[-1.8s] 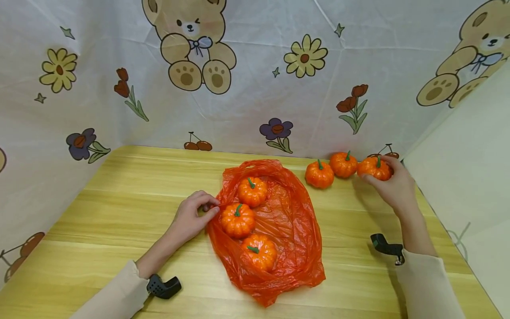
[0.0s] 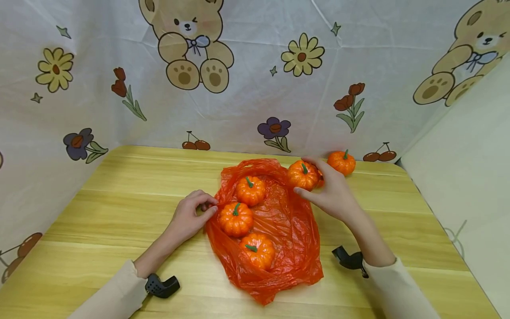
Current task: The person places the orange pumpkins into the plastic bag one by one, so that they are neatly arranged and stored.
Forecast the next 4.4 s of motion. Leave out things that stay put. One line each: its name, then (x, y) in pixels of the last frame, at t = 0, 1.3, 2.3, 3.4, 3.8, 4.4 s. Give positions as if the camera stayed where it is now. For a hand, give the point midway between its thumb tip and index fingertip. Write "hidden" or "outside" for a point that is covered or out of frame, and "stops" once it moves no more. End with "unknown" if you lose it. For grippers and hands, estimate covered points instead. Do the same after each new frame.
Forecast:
small orange pumpkin: (303, 175) (280, 193) stops
right hand: (302, 175) (284, 191) (321, 164) (322, 174) (322, 178) (320, 180)

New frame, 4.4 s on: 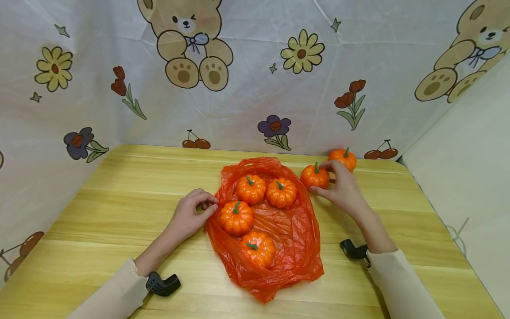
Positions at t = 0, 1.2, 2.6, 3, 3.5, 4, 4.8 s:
small orange pumpkin: (315, 179) (309, 173) (272, 203) (270, 208) (269, 215) stops
right hand: (321, 178) (313, 171) (276, 203) (273, 208) (270, 216) (270, 215) (276, 203)

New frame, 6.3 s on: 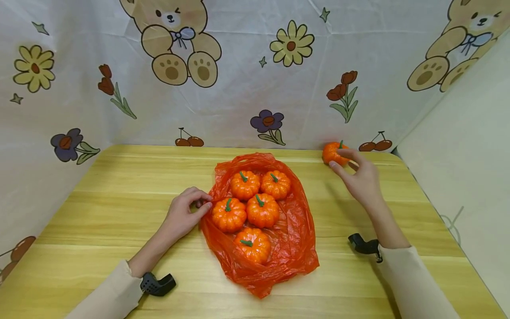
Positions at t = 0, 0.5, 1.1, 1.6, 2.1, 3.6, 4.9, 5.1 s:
small orange pumpkin: (335, 154) (335, 154) (335, 154) (336, 154) (336, 153) (333, 176) (309, 207) (304, 212)
right hand: (338, 157) (352, 158) (350, 158) (344, 152) (342, 150) (338, 173) (314, 206) (309, 211)

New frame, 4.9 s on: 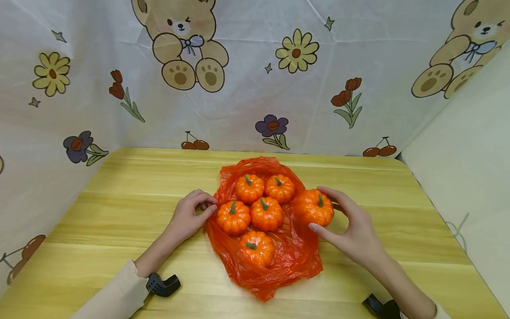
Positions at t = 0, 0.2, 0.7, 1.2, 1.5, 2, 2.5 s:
small orange pumpkin: (313, 210) (308, 215) (299, 227) (299, 233) stops
right hand: (318, 209) (312, 215) (304, 223) (300, 232) (299, 232) (314, 202) unknown

